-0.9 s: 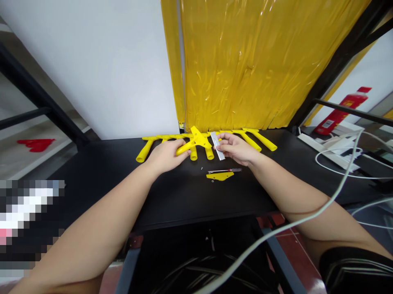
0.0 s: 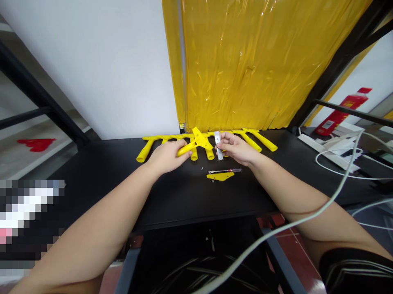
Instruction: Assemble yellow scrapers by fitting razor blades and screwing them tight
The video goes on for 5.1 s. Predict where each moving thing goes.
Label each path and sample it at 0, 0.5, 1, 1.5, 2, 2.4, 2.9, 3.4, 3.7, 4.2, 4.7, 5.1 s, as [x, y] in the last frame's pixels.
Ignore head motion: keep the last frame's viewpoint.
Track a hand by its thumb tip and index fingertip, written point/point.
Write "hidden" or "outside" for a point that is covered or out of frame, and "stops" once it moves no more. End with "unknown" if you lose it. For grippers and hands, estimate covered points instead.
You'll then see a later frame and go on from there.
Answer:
yellow scraper handle: [197, 142] [197, 142] [197, 143] [199, 145] [203, 152] [204, 153] [204, 153] [205, 154] [204, 155] [203, 157] [201, 155] [199, 155]
silver razor blade: [219, 145] [218, 145] [220, 146] [221, 145] [214, 148] [215, 149] [214, 150] [214, 152] [214, 154] [212, 155] [209, 153] [205, 152]
left hand: [191, 153]/[184, 153] [191, 154]/[184, 154] [192, 153]/[185, 154] [191, 154]/[189, 150] [194, 159]/[191, 155] [194, 160]/[193, 155] [195, 159]/[193, 154] [195, 160]/[202, 152] [195, 161]/[208, 151] [196, 162]/[210, 152] [195, 161]/[207, 154] [192, 159]/[203, 152]
right hand: [215, 147]/[219, 142] [215, 147]/[219, 140] [216, 147]/[222, 143] [216, 144]/[221, 143] [212, 151]/[214, 146] [212, 151]/[217, 147] [210, 153]/[215, 148] [207, 155]/[212, 153] [208, 157]/[211, 154] [208, 160]/[209, 155] [206, 160]/[210, 157] [223, 181]/[222, 176]

